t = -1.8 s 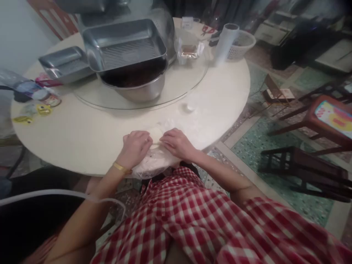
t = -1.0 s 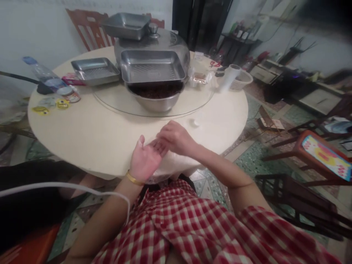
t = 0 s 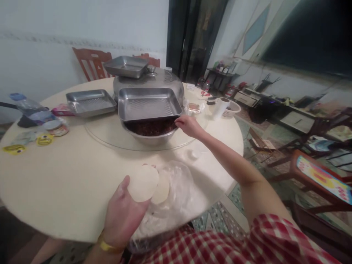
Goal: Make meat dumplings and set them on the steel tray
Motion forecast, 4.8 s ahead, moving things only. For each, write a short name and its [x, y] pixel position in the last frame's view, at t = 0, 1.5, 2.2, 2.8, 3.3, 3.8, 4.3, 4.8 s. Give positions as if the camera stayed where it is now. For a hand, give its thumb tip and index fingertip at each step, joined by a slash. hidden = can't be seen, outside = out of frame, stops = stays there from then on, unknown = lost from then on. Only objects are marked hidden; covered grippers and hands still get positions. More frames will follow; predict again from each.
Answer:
round dumpling wrapper: [143, 183] [139, 169] [142, 152] [142, 155] [146, 161] [147, 171] [146, 174] [146, 176]
metal spoon: hidden hidden [151, 127] [156, 123] [160, 143] [161, 159] stops
left hand: [128, 176]/[144, 162] [128, 163]/[142, 156] [133, 148]/[139, 142] [132, 150]/[144, 142] [131, 154]/[142, 144] [130, 163]/[149, 156] [133, 166]/[146, 159] [140, 166]/[147, 162]
right hand: [176, 123]/[173, 124] [140, 127]/[141, 132] [151, 122]/[151, 130] [169, 111]/[166, 116] [175, 126]/[173, 134] [185, 153]/[176, 157] [185, 147]/[177, 151] [185, 147]/[176, 151]

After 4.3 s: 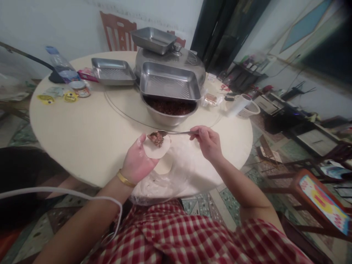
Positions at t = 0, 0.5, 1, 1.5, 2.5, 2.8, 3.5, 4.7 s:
metal spoon: [175, 133] [174, 132] [175, 133] [171, 136] [175, 140] [175, 139] [178, 138] [176, 133]
left hand: [146, 135]/[159, 131] [152, 137]/[160, 134] [150, 137]/[158, 135] [150, 139]/[156, 138] [158, 150]/[160, 143] [161, 146]/[162, 140] [161, 141]/[164, 140] [156, 141]/[161, 137]
right hand: [200, 127]/[190, 131] [200, 127]/[189, 131] [198, 124]/[189, 131] [186, 122]/[183, 133] [191, 136]/[186, 139] [192, 132]/[188, 137] [198, 127]/[193, 134] [195, 120]/[191, 129]

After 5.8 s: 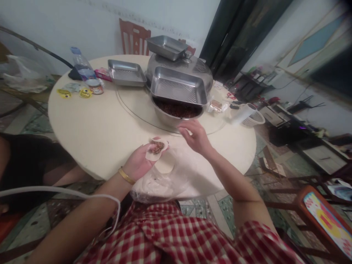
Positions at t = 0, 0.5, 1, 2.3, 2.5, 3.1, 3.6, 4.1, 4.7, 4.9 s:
round dumpling wrapper: [157, 150] [158, 153] [160, 153] [164, 156] [165, 159] [155, 152] [159, 152] [162, 153] [167, 156] [170, 157]
metal spoon: [181, 110] [171, 109] [161, 108] stops
left hand: [156, 147]/[160, 139] [157, 147]/[163, 145] [158, 145]/[164, 144] [158, 146]/[168, 145] [160, 148]/[173, 149] [147, 142]/[161, 142] [148, 142]/[165, 139] [148, 142]/[167, 139] [154, 142]/[172, 141] [156, 143]/[175, 143]
right hand: [179, 128]/[175, 130] [160, 142]/[160, 144] [164, 140]/[164, 143] [228, 140]/[219, 131] [195, 156]/[185, 139] [182, 169]/[168, 151] [168, 189]/[159, 170] [193, 148]/[191, 134] [213, 138]/[212, 133] [201, 151]/[196, 133]

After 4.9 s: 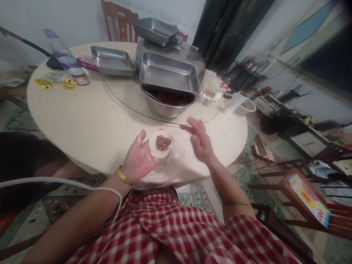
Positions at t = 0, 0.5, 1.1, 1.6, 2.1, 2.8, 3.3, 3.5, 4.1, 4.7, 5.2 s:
round dumpling wrapper: [162, 144] [152, 147] [155, 146] [161, 150] [162, 150] [160, 151] [155, 146] [155, 147] [159, 151] [159, 155] [159, 155]
left hand: [147, 131]/[166, 130] [141, 133]/[157, 134] [138, 133]/[160, 131] [145, 135]/[167, 137] [149, 134]/[168, 137] [150, 134]/[168, 137] [150, 135]/[162, 130] [151, 136]/[161, 132] [158, 142]/[163, 135] [161, 146]/[166, 143] [159, 146]/[166, 142]
right hand: [192, 136]/[187, 119] [149, 164]/[142, 145] [163, 163]/[151, 144] [174, 135]/[159, 129] [169, 121]/[159, 121] [165, 139]/[152, 129] [165, 159]/[160, 155] [162, 160]/[155, 160] [160, 162]/[157, 162] [164, 155]/[161, 154] [167, 150]/[167, 148]

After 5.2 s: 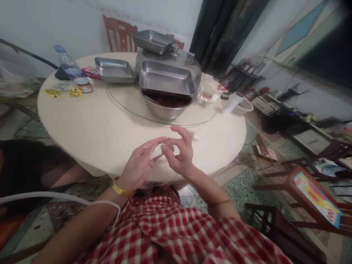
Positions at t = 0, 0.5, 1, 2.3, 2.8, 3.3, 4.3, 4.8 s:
round dumpling wrapper: [158, 151] [157, 152] [158, 152] [156, 152] [153, 155] [152, 152] [149, 156] [147, 153]
left hand: [157, 143]/[164, 139] [156, 142]/[159, 134] [156, 147]/[152, 149] [150, 150]/[151, 153] [148, 152]/[146, 151] [144, 154]/[144, 153] [142, 153]/[142, 156] [140, 156]/[140, 157]
right hand: [165, 146]/[165, 144] [160, 148]/[155, 145] [163, 148]/[157, 148] [156, 151]/[154, 148] [151, 158]/[148, 153] [156, 150]/[154, 150] [147, 157]/[145, 154] [146, 154]/[143, 151]

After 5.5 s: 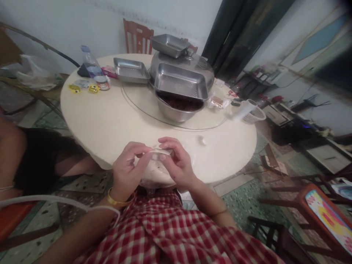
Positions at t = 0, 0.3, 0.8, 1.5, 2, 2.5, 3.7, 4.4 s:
round dumpling wrapper: [159, 152] [158, 153] [162, 152] [162, 154] [160, 153] [163, 152] [164, 152] [167, 153]
left hand: [149, 153]/[152, 149] [155, 152]/[158, 148] [162, 155]/[158, 154] [159, 153]/[157, 152] [159, 152]/[158, 151] [160, 152]/[161, 150] [165, 151]/[161, 151] [165, 153]/[163, 153]
right hand: [161, 157]/[160, 150] [163, 161]/[159, 144] [173, 151]/[167, 149] [170, 154]/[164, 153] [167, 153]/[163, 154] [173, 151]/[172, 151] [172, 156]/[175, 149] [168, 155]/[169, 151]

